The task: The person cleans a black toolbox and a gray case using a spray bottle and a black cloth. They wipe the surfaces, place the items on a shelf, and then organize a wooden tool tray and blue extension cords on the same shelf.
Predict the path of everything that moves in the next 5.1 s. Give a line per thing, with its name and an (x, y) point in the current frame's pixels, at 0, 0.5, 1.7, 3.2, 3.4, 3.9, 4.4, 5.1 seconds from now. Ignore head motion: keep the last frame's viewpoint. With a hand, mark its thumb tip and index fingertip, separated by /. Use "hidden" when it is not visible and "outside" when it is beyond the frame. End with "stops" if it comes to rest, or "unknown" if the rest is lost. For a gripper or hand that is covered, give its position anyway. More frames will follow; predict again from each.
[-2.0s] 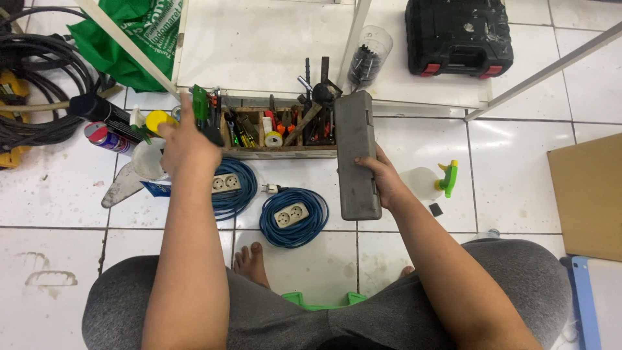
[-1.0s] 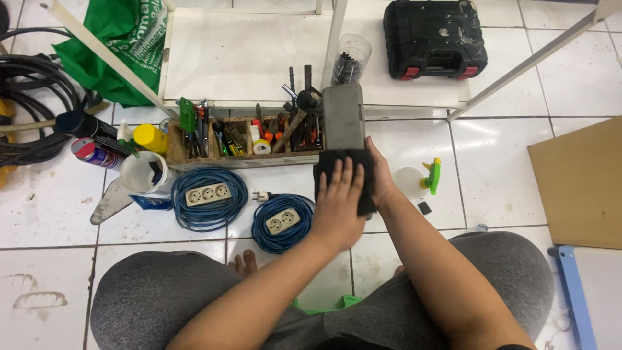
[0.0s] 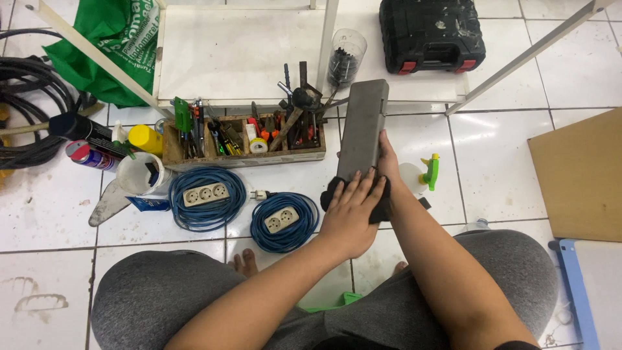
gray plastic case: (361, 144) (333, 172) (344, 165) (335, 184) (344, 170) (377, 142) (384, 146) (377, 138)
black cloth: (357, 197) (306, 108) (338, 138) (291, 103) (338, 131) (359, 188) (345, 173) (322, 167)
left hand: (376, 219)/(384, 179) (312, 122)/(308, 90) (352, 158)/(345, 126) (311, 106)/(298, 80) (352, 166)/(357, 125) (377, 222)/(387, 184) (349, 184)/(339, 167) (345, 145)/(315, 140)
right hand: (376, 127)/(353, 131) (336, 158)/(325, 155) (352, 142)/(345, 135) (339, 160)/(333, 154) (355, 151)/(334, 151) (395, 127)/(383, 121) (398, 132)/(399, 127) (388, 125)/(394, 126)

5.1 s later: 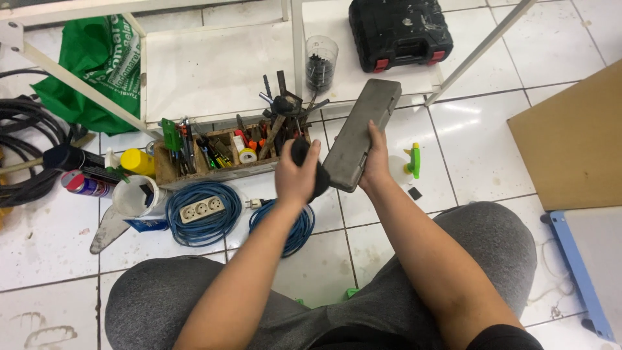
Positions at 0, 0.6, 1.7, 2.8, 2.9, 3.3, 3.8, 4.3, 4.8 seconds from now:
gray plastic case: (361, 134) (353, 139) (354, 89) (338, 59) (336, 53) (335, 45) stops
black cloth: (310, 167) (326, 198) (359, 136) (336, 167) (333, 169) (329, 167) (333, 163) (335, 160) (309, 172)
left hand: (328, 143)/(301, 142) (350, 173)/(339, 170) (360, 111)/(353, 120) (337, 148)/(332, 161) (333, 151)/(325, 164) (329, 151)/(326, 161) (334, 148)/(330, 158) (334, 139)/(325, 153) (318, 164)/(292, 161)
right hand: (368, 120)/(376, 122) (346, 134)/(358, 136) (368, 98)/(370, 105) (347, 87)/(357, 97) (345, 82)/(354, 91) (343, 72)/(350, 78) (334, 79)/(340, 69) (336, 92)/(345, 74) (319, 149)/(314, 156)

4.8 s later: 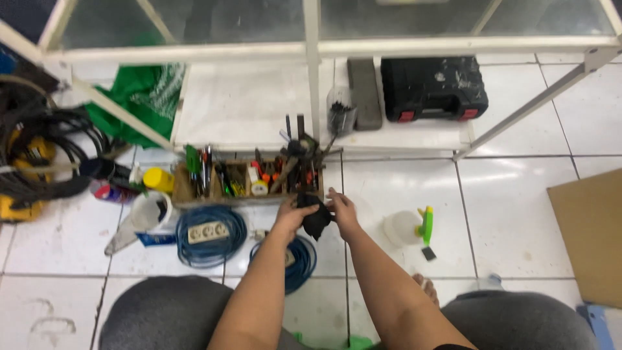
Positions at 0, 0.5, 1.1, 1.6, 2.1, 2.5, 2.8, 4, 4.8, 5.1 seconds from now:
black cloth: (314, 215) (293, 248) (270, 247) (285, 258) (252, 253) (268, 258) stops
left hand: (325, 207)/(303, 197) (285, 250)/(285, 233) (254, 234)/(253, 233) (272, 250)/(268, 248) (256, 237)/(253, 238) (262, 244)/(262, 236) (249, 222)/(251, 223) (211, 196)/(213, 203) stops
right hand: (330, 190)/(326, 196) (290, 244)/(298, 244) (260, 230)/(269, 230) (270, 230)/(280, 236) (244, 227)/(258, 232) (259, 241)/(269, 237) (286, 214)/(298, 216) (280, 181)/(298, 190) (277, 192)/(291, 196) (278, 194)/(298, 195)

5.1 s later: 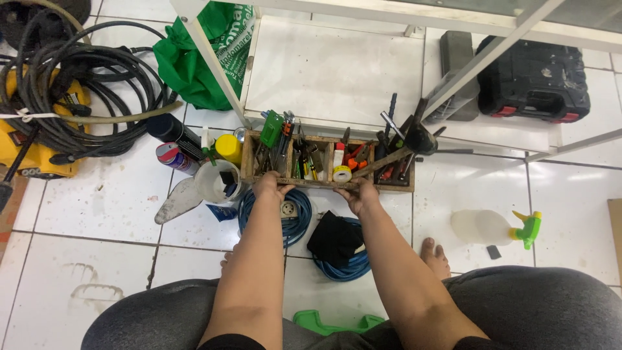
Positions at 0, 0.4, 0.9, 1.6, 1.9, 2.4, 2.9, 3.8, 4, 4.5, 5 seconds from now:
wooden tool tray with tools: (328, 162) (330, 163) (313, 168) (302, 161) (311, 146) (326, 128) (330, 116) (339, 94) (338, 93) (337, 92) (335, 80)
left hand: (276, 175)/(272, 180) (274, 181)/(267, 183) (260, 192)/(251, 194) (252, 200)/(246, 202) (269, 183)/(264, 187) (291, 173)/(287, 177) (283, 148)/(277, 155) (288, 110)/(282, 116) (285, 94)/(283, 114) (302, 146)/(288, 138) (305, 163)/(296, 137)
right hand: (352, 179)/(364, 181) (355, 179)/(365, 180) (343, 184)/(352, 181) (332, 171)/(340, 166) (342, 149)/(351, 147) (357, 127)/(375, 126) (364, 115)/(374, 121) (350, 119)/(352, 109) (351, 120)/(350, 108) (332, 133)/(313, 110) (337, 123)/(304, 93)

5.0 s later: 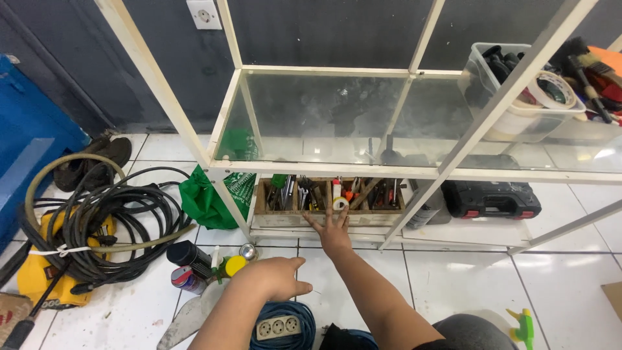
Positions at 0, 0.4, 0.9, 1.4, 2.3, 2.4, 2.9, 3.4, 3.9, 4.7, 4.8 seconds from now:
black cloth: (343, 339) (343, 339) (343, 339) (343, 339) (343, 339) (343, 339) (343, 339) (338, 349) outside (401, 329) (407, 330)
wooden tool tray with tools: (330, 200) (329, 193) (330, 185) (330, 178) stops
blue two-socket extension cord coil: (358, 340) (358, 340) (358, 340) (358, 340) (358, 340) (358, 340) (358, 340) (358, 340) (358, 340) outside outside
left hand: (312, 285)/(302, 259) (294, 282)/(284, 258) (302, 272)/(294, 251) (308, 264)/(299, 244) (300, 266)/(290, 245) (302, 267)/(290, 245) (309, 274)/(303, 255) outside/(323, 341) outside outside/(352, 329) outside/(359, 325)
right hand: (336, 236)/(306, 213) (323, 223)/(304, 197) (326, 212)/(309, 190) (317, 205)/(312, 189) (326, 204)/(316, 184) (317, 209)/(317, 182) (335, 281)/(342, 271) outside/(345, 330) (343, 347)/(341, 337) (404, 324)/(418, 323) (408, 334)/(433, 335)

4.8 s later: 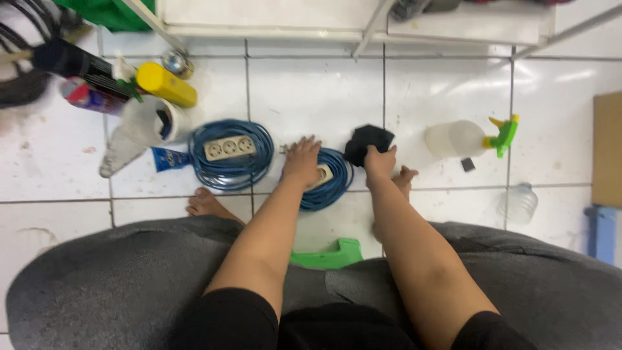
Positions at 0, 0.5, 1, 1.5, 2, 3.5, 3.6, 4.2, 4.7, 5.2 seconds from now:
blue two-socket extension cord coil: (319, 177) (311, 179) (309, 171) (305, 160) (308, 138) (316, 5) (315, 7) outside stops
left hand: (318, 170)/(318, 143) (316, 169)/(296, 151) (305, 158)/(285, 153) (296, 152)/(287, 157) (300, 133)/(290, 138) (313, 0)/(300, 33) (312, 5)/(306, 31) (318, 2)/(308, 23) outside/(277, 16) (309, 41)/(315, 45)
right hand: (368, 147)/(394, 148) (317, 176)/(340, 178) (308, 167)/(338, 159) (302, 155)/(328, 150) (324, 115)/(339, 118) (343, 4)/outside (344, 3)/outside (314, 39)/(308, 5) (342, 33)/outside (327, 35)/(328, 2)

